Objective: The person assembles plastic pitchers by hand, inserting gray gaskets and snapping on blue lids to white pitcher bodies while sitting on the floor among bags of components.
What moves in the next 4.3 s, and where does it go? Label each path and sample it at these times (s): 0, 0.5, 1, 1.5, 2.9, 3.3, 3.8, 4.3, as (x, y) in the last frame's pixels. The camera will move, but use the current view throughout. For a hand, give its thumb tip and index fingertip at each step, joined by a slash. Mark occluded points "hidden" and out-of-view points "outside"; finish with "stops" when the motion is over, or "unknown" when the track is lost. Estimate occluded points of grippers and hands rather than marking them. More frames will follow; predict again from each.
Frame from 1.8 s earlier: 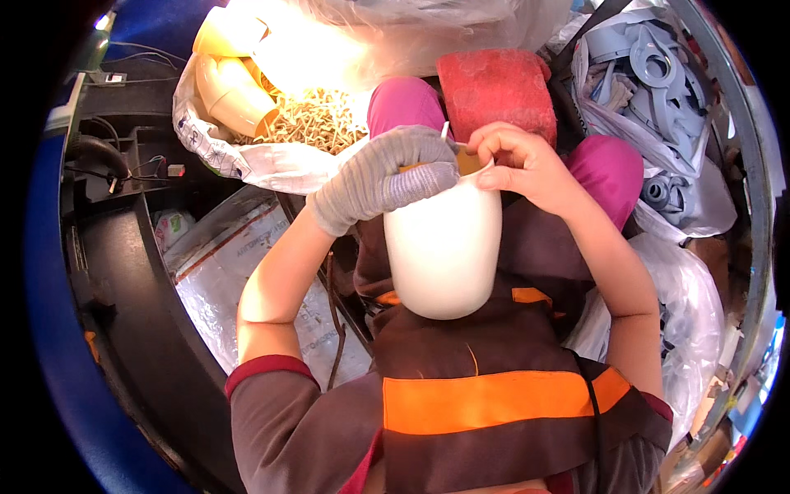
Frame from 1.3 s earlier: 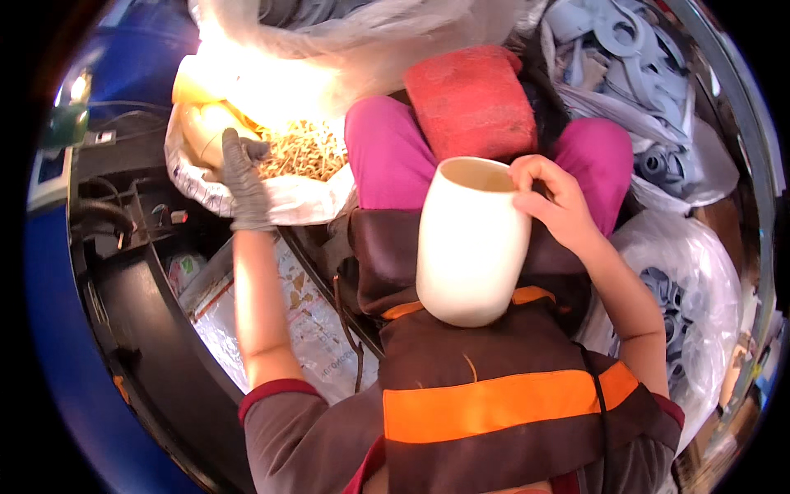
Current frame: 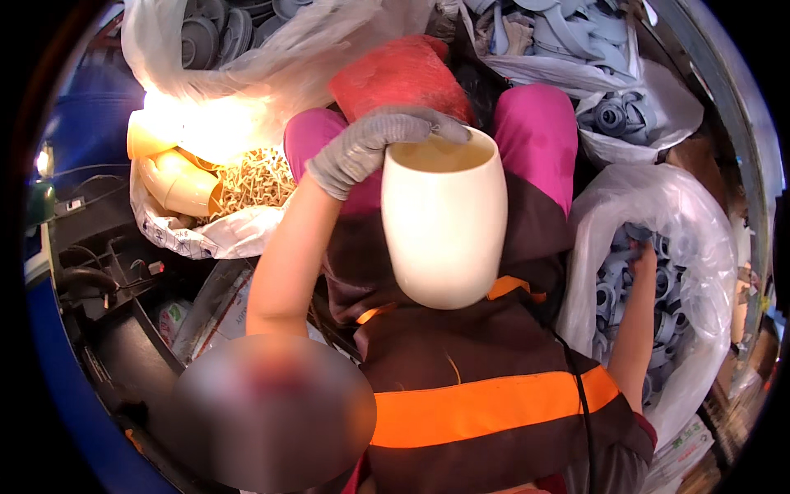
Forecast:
cream pitcher body: (444, 222) (435, 241) (426, 236) (423, 236) (428, 259) (437, 259) (401, 160) (383, 111)
blue pitcher top with spout and handle: hidden (579, 143) (431, 102) (425, 126) (424, 173) (444, 172) (442, 75) (388, 56)
left hand: (431, 127)/(465, 140) (416, 159)/(445, 153) (387, 168)/(410, 148) (381, 161)/(410, 125) (411, 206)/(418, 151) (382, 230)/(421, 220) (348, 93)/(392, 116) (324, 35)/(353, 34)
right hand: (648, 238)/(642, 240) (653, 165)/(632, 147) (495, 95)/(479, 92) (481, 105)/(472, 102) (489, 170)/(478, 149) (496, 186)/(493, 164) (491, 136)/(510, 75) (437, 88)/(447, 46)

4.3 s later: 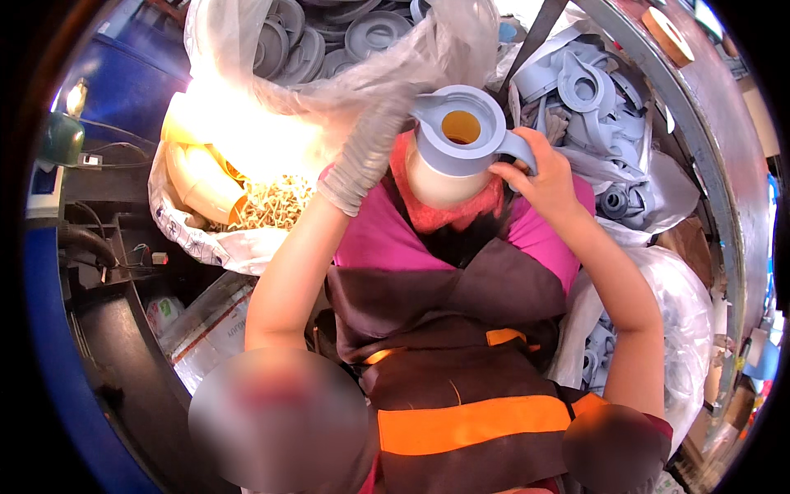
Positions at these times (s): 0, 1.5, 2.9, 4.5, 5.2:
cream pitcher body: (444, 177) (464, 299) (472, 319) (432, 176) (432, 176)
blue pitcher top with spout and handle: (460, 128) (471, 199) (496, 243) (435, 140) (435, 140)
tan ring-shaped disc: (668, 36) (668, 36) (668, 36) (441, 105) (690, 69)
left hand: (417, 94)/(433, 98) (432, 226)/(456, 206) (445, 268)/(459, 258) (351, 139)/(369, 136) (307, 55)/(288, 48)
right hand: (494, 168)/(511, 133) (523, 199)/(507, 190) (529, 268)/(511, 239) (436, 134)/(425, 67) (644, 68)/(661, 46)

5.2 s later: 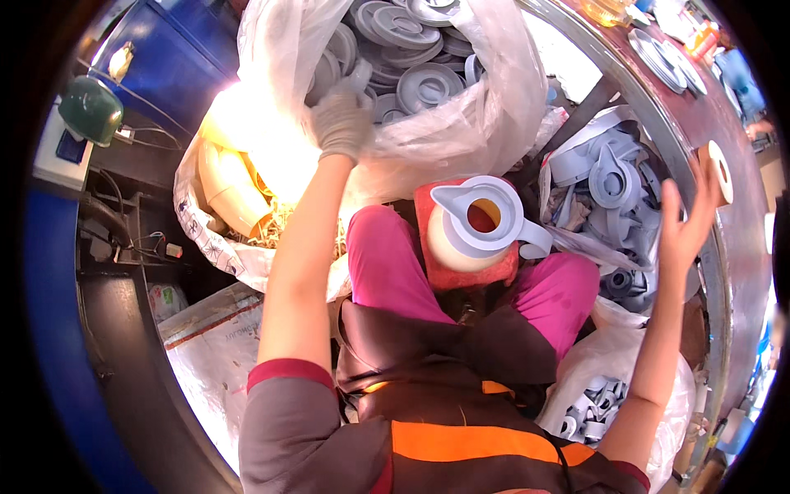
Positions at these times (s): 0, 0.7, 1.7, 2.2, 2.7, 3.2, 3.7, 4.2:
cream pitcher body: (459, 242) (471, 243) (521, 304) hidden hidden hidden hidden hidden
blue pitcher top with spout and handle: (483, 215) (458, 196) (479, 245) hidden hidden hidden hidden hidden
round gray-blue pitcher base: (351, 84) (606, 262) (592, 335) hidden hidden hidden hidden hidden
cream pitcher body: hidden hidden hidden (285, 393) (265, 366) (383, 282) (438, 366) (455, 377)
left hand: (364, 96)/(347, 82) (474, 212)/(447, 193) (493, 272)/(485, 246) (256, 281)/(253, 272) (255, 346)/(254, 338) (286, 266)/(291, 236) (413, 296)/(409, 295) (325, 216)/(315, 196)
right hand: (676, 181)/(697, 160) (615, 277)/(611, 244) (580, 312)/(597, 269) unknown

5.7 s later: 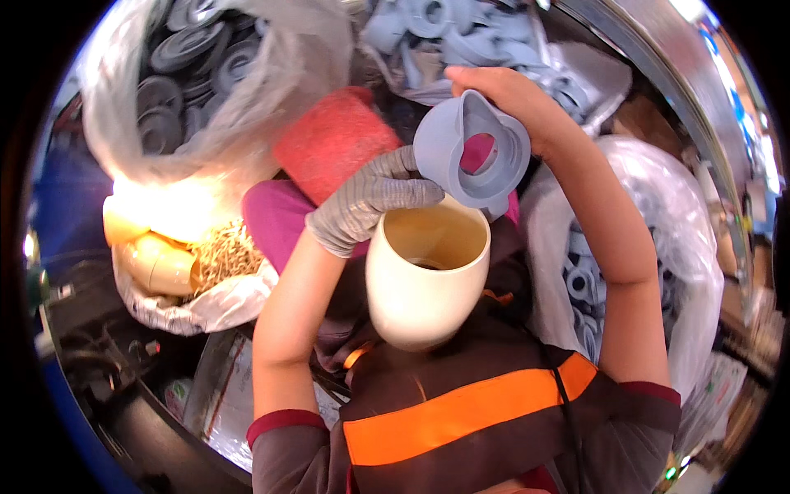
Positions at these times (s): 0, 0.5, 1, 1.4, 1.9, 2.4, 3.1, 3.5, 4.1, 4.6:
cream pitcher body: (427, 272) (390, 280) (397, 280) (398, 278) (399, 273) (402, 270) (405, 276) (407, 275) (423, 278) (417, 277)
blue pitcher top with spout and handle: (472, 151) (386, 160) (390, 153) (395, 151) (576, 104) (576, 104) hidden hidden hidden hidden
blue pitcher top with spout and handle: hidden hidden hidden hidden hidden hidden (563, 158) (410, 160) (376, 196) (371, 191)
left hand: (437, 193)/(461, 163) (355, 201)/(378, 174) (365, 200)/(387, 174) (367, 202)/(390, 184) (367, 209)/(383, 196) (374, 202)/(394, 189) (372, 206)/(388, 202) (345, 191)/(379, 180) (315, 176)/(373, 175) (313, 180)/(371, 174)
right hand: (465, 78)/(455, 97) (422, 210)/(423, 170) (431, 202)/(434, 164) (443, 200)/(449, 159) (606, 119)/(617, 109) (573, 213)/(566, 212) (598, 205)/(613, 185) (498, 150)/(477, 137) (436, 157)/(420, 154) (425, 161)/(414, 158)

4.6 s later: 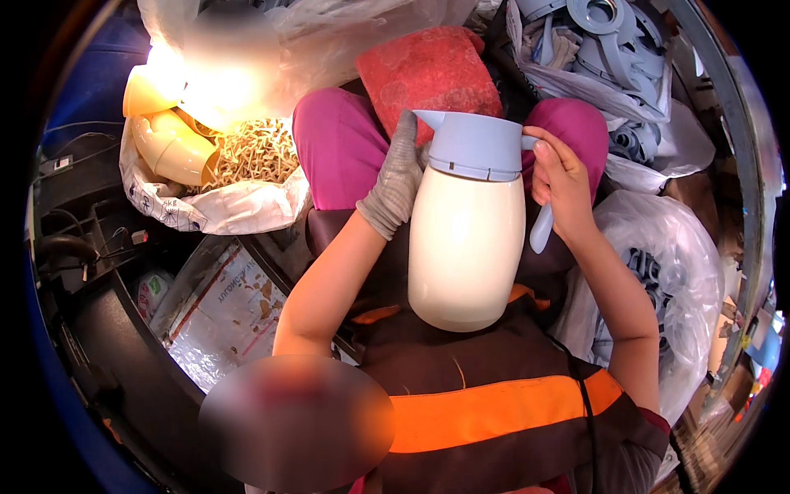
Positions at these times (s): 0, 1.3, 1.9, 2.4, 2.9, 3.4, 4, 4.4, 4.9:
cream pitcher body: (465, 249) (468, 226) (435, 100) (435, 100) (435, 100) (435, 100) (420, 102) (410, 103) (434, 104)
blue pitcher top with spout and handle: (476, 147) (543, 141) (452, 34) (452, 34) (452, 34) (452, 34) (470, 27) (303, 63) (298, 75)
round gray-blue pitcher base: hidden hidden hidden hidden hidden outside (605, 137) (560, 110) (563, 113)
left hand: (404, 106)/(464, 126) (409, 120)/(447, 148) (334, 27)/(354, 43) (319, 45)/(340, 43) outside outside (512, 76)/(484, 25) (269, 59)/(313, 49) (278, 84)/(302, 61)
right hand: (538, 143)/(523, 133) (607, 138)/(582, 147) (609, 3)/outside unknown

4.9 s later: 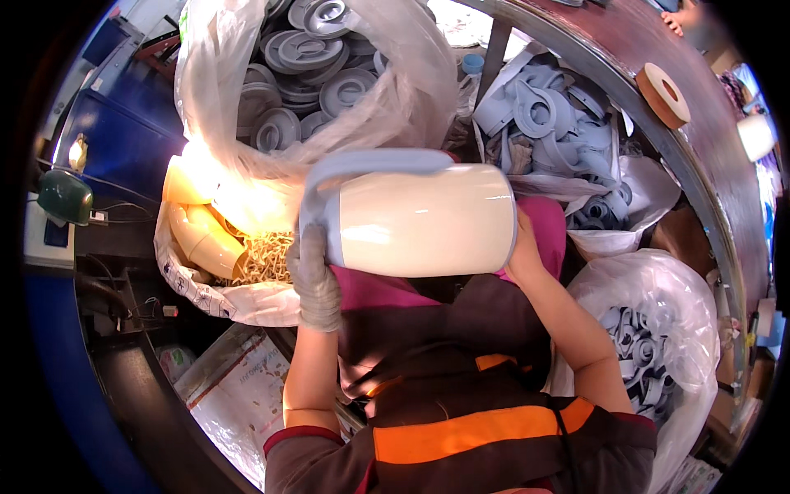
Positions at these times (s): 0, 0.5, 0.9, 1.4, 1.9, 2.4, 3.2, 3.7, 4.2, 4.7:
cream pitcher body: (422, 222) (501, 273) (734, 131) hidden hidden hidden hidden hidden hidden hidden
blue pitcher top with spout and handle: (321, 210) (508, 179) hidden hidden hidden hidden hidden hidden hidden hidden
cream pitcher body: hidden hidden hidden (290, 380) (274, 390) (325, 303) (403, 354) (407, 343) (474, 301) (480, 342)
thin white plastic scrap: hidden hidden hidden hidden hidden (362, 267) (424, 284) (358, 278) hidden hidden
left hand: (311, 223)/(323, 200) (396, 207)/(396, 179) (434, 227)/(441, 218) (243, 354)/(224, 358) (253, 404)/(258, 404) (273, 288)/(285, 284) (419, 333)/(406, 319) (287, 227)/(315, 279) (291, 217)/(297, 194) (427, 259)/(415, 275)
right hand: (496, 214)/(486, 200) (635, 272)/(598, 269) (762, 177)/(757, 161) (599, 172)/(597, 155) (491, 183)/(485, 169) (366, 336)/(373, 230) (439, 345)/(439, 302) (415, 347)/(432, 315) (415, 326)/(434, 313) (623, 325)/(624, 326)

